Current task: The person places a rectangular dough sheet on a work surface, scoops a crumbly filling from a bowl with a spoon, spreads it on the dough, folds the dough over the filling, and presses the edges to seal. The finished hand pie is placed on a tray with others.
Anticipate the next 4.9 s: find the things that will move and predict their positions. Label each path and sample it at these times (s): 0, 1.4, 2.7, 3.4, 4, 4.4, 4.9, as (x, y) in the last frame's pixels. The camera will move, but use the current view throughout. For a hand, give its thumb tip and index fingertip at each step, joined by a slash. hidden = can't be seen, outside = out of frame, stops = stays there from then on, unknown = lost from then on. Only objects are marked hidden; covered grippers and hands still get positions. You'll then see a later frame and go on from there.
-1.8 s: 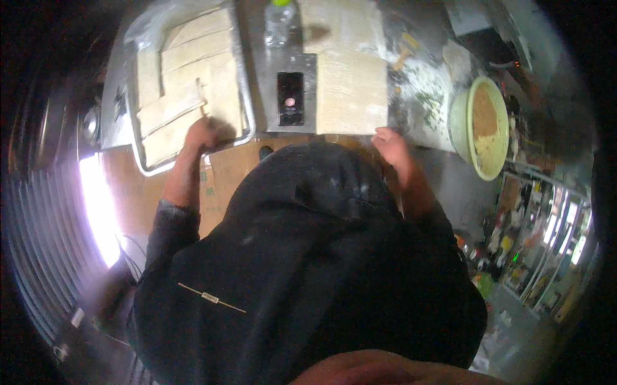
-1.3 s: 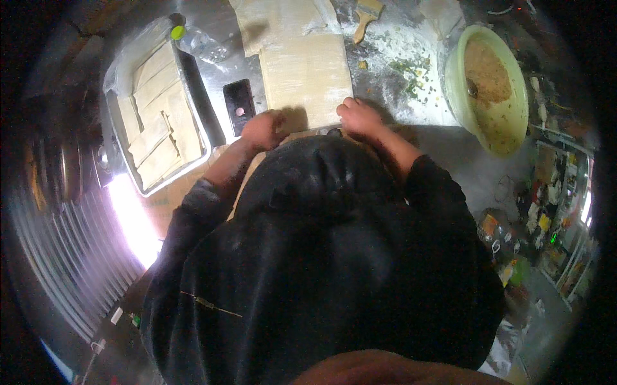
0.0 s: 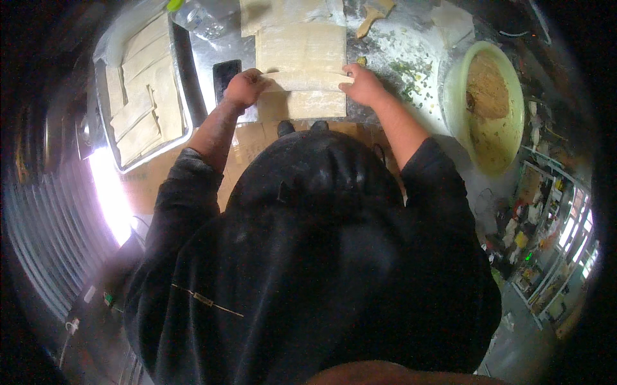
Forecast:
long metal spoon: hidden hidden (473, 125) (480, 118) (486, 127) (493, 125) (472, 124)
left hand: (270, 84)/(264, 84) (265, 63)/(261, 64) (272, 102)/(266, 104) (297, 111)/(291, 111) (284, 99)/(275, 106) (271, 100)/(258, 106) (270, 92)/(266, 104)
right hand: (339, 81)/(344, 69) (341, 58)/(345, 56) (475, 147)/(479, 146) (473, 133)/(476, 122) (476, 135)/(481, 127) (483, 134)/(489, 126) (470, 137)/(468, 128)

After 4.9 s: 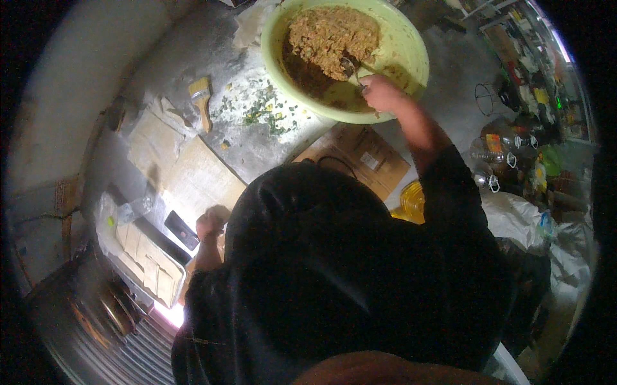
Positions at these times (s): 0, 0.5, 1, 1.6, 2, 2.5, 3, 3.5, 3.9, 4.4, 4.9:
long metal spoon: (358, 79) (339, 97) (348, 80) (352, 81) (340, 92) (353, 81) (347, 86) (346, 91) (358, 76) (257, 125) (222, 177)
left hand: (211, 208)/(218, 215) (213, 208)/(217, 211) (212, 208)/(218, 211) (215, 208)/(219, 210) (215, 209)/(217, 212) (213, 209)/(217, 213) (214, 209)/(217, 211) (214, 210)/(218, 210) (216, 209)/(221, 210) (221, 205)/(226, 205) (225, 215)/(228, 213)
right hand: (366, 92)/(360, 84) (349, 102)/(342, 95) (362, 98)/(355, 84) (361, 98)/(355, 88) (352, 102)/(346, 93) (362, 95)/(357, 85) (355, 100)/(350, 88) (377, 95)/(363, 89) (385, 85)/(373, 79) (303, 130)/(285, 120) (248, 186)/(234, 178)

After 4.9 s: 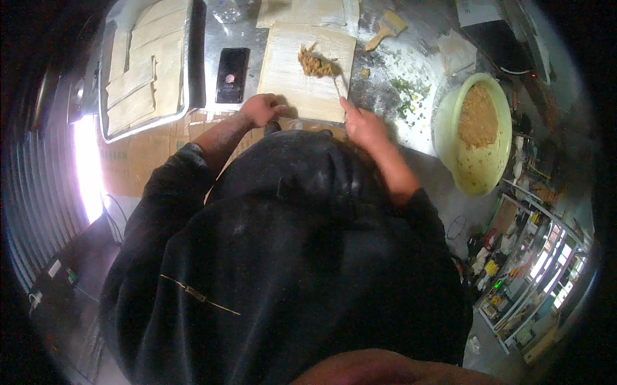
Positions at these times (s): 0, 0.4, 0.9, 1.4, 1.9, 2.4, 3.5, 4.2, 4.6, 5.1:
long metal spoon: (335, 85) (342, 78) (331, 78) (319, 86) (344, 87) (343, 94) (347, 89) (304, 65) (343, 87) (352, 93)
left hand: (284, 108)/(280, 109) (272, 122)/(286, 111) (282, 109)/(276, 112) stops
right hand: (346, 116)/(342, 98) (348, 113)/(349, 94) (342, 95)/(341, 88) (334, 103)/(333, 97) (349, 108)/(349, 96) (348, 110)/(348, 102) (351, 110)/(352, 94) (313, 80)/(313, 69) (345, 104)/(345, 94) (356, 115)/(359, 102)

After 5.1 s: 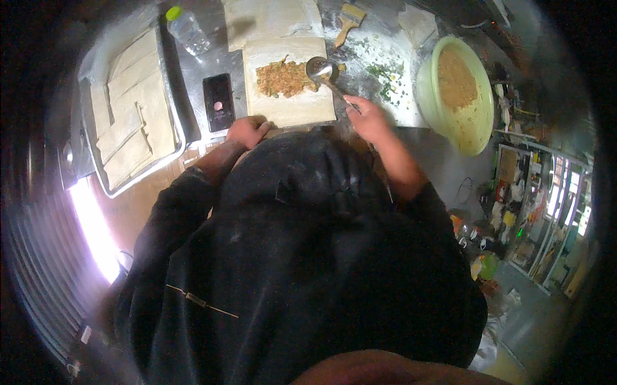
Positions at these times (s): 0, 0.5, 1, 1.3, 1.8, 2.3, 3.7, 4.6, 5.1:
long metal spoon: (335, 90) (462, 103) (455, 97) (444, 103) (440, 112) (439, 116) (451, 121) (457, 116) (418, 59)
left hand: (271, 124)/(266, 126) (264, 125)/(264, 129) (262, 128)/(260, 126) (250, 133)/(257, 126) (255, 123)/(255, 126) (254, 122)/(250, 125) (251, 122)/(252, 124) (249, 125)/(249, 124) (260, 123)/(259, 126)
right hand: (345, 109)/(343, 97) (451, 126)/(453, 114) (449, 115)/(450, 104) (446, 120)/(444, 107) (447, 129)/(441, 117) (446, 131)/(440, 118) (462, 139)/(454, 128) (469, 141)/(465, 131) (428, 109)/(428, 86)

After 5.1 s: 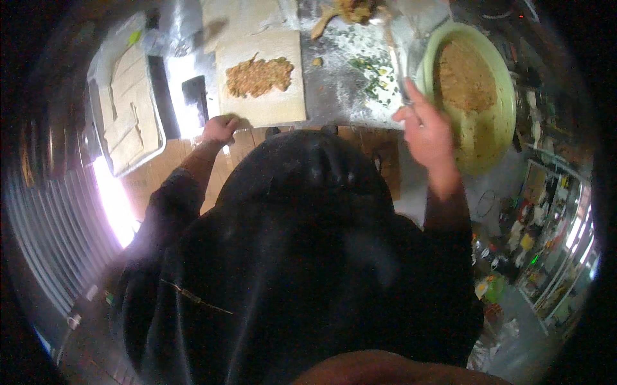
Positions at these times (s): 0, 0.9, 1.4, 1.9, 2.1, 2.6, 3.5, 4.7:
long metal spoon: (391, 48) (265, 92) (262, 80) (296, 82) (274, 90) (300, 93) (284, 85) (298, 84)
right hand: (404, 113)/(405, 84) (284, 105)/(281, 91) (276, 91)/(277, 80) (304, 103)/(306, 93) (296, 107)/(290, 100) (317, 115)/(316, 103) (299, 106)/(297, 94) (312, 106)/(308, 88)

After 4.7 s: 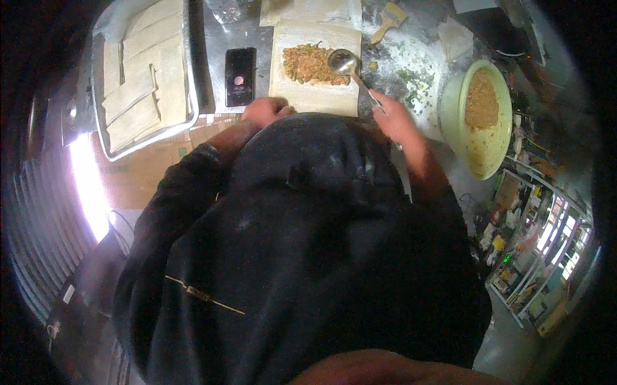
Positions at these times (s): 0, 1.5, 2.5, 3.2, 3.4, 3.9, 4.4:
left hand: (292, 109)/(285, 112) (294, 109)/(292, 94) (285, 108)/(287, 99) (283, 54)/(283, 44) (288, 30)/(291, 20) stops
right hand: (371, 106)/(367, 88) (382, 108)/(380, 96) (348, 114)/(347, 112) (354, 65)/(356, 57) (350, 45)/(348, 33) (347, 36)/(346, 30) (350, 44)/(351, 43)

